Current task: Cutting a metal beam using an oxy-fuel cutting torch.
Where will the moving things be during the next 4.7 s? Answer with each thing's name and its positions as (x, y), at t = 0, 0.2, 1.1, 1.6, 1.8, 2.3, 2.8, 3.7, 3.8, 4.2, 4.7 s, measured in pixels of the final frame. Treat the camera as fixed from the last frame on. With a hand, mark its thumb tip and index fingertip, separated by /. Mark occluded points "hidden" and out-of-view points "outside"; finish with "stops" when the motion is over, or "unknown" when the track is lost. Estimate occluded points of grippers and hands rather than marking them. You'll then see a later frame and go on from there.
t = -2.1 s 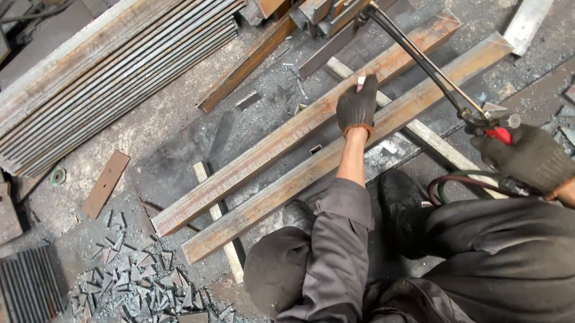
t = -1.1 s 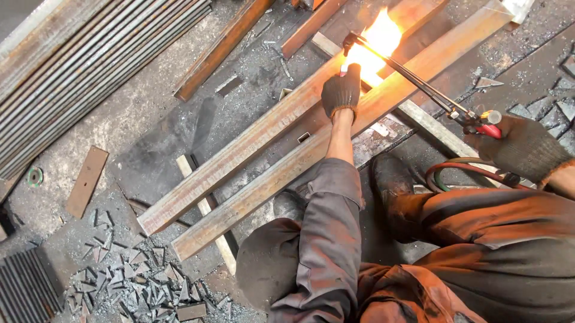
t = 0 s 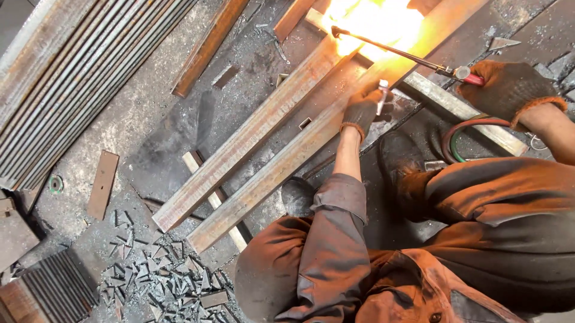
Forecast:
oxy-fuel cutting torch with red handle: (440, 69) (442, 66) (432, 63) (421, 69) (433, 68) (433, 66) (439, 64) (469, 26) (464, 34) (497, 20) (487, 35)
small red lighter: (381, 97) (380, 111) (374, 179) stops
left hand: (382, 89)/(387, 82) (395, 125)/(397, 118) (428, 134)/(422, 129) (484, 141)/(474, 141) (490, 134)/(480, 142) (494, 135)/(480, 140) (495, 136)/(480, 137) (481, 96)/(457, 61) (506, 99)/(498, 40) (535, 73)/(554, 8) (524, 45)/(521, 20)
right hand: (457, 91)/(473, 85) (459, 89)/(476, 82) (454, 88)/(471, 75) (439, 99)/(456, 82) (446, 98)/(465, 84) (445, 98)/(462, 85) (445, 96)/(462, 88) (455, 69)/(458, 71) (450, 74)/(455, 71) (474, 76)/(471, 71) (484, 77)/(474, 80)

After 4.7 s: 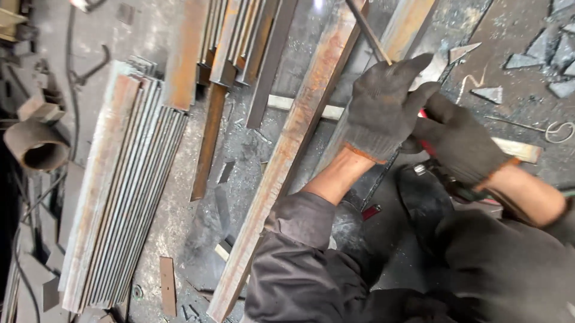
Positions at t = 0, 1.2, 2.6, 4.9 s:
oxy-fuel cutting torch with red handle: (400, 83) (407, 87) (378, 128) hidden
left hand: (436, 85)/(425, 58) (448, 79)/(442, 48) (403, 115)/(393, 98) (394, 220)/(393, 209)
right hand: (411, 126)/(409, 120) (405, 151)/(408, 158) (394, 181)/(398, 175) unknown

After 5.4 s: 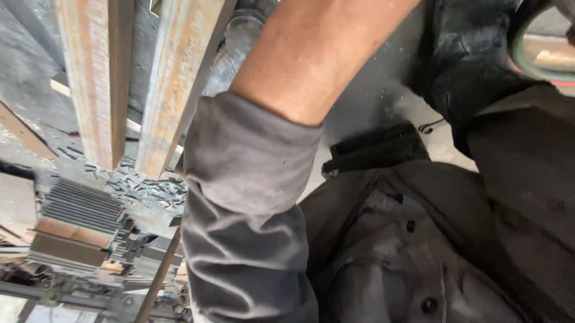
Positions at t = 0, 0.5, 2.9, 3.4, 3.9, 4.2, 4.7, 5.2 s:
left hand: (349, 91)/(349, 78) outside unknown

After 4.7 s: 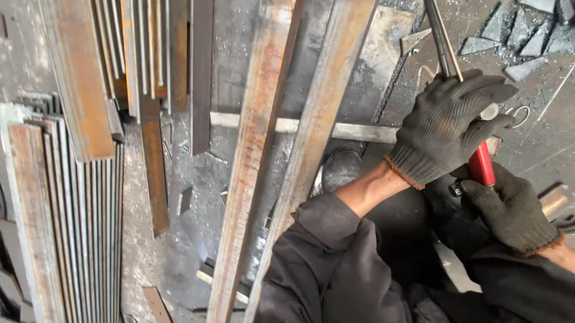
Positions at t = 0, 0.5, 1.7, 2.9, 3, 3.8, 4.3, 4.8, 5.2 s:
oxy-fuel cutting torch with red handle: (463, 100) (465, 96) (454, 110) (450, 79) (457, 64) (445, 121) (431, 124) stops
left hand: (506, 121)/(506, 92) (510, 120)/(505, 89) (470, 133)/(456, 90) (413, 142)/(378, 99) (468, 164)/(441, 92) (475, 140)/(449, 110) (455, 142)/(449, 115) (453, 141)/(450, 121) (453, 141)/(452, 120)
right hand: (467, 186)/(471, 165) (469, 183)/(470, 168) (461, 187)/(464, 173) (477, 169)/(472, 156) (492, 156)/(483, 142) (439, 199)/(441, 185) (426, 203)/(430, 186) stops

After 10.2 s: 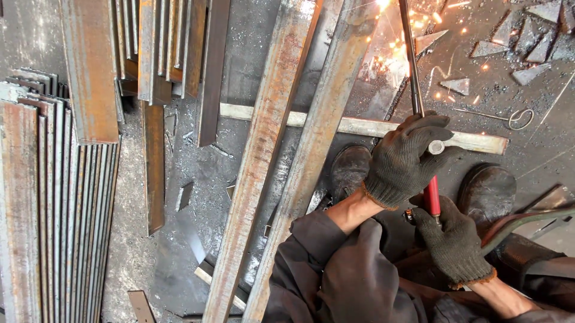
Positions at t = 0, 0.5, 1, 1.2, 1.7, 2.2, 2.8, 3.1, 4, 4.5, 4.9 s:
left hand: (454, 153)/(444, 139) (452, 155)/(442, 136) (451, 155)/(441, 137) (450, 156)/(439, 138) (450, 154)/(438, 137) (447, 152)/(435, 136) (444, 154)/(433, 137) (442, 154)/(432, 137) (446, 150)/(430, 137) stops

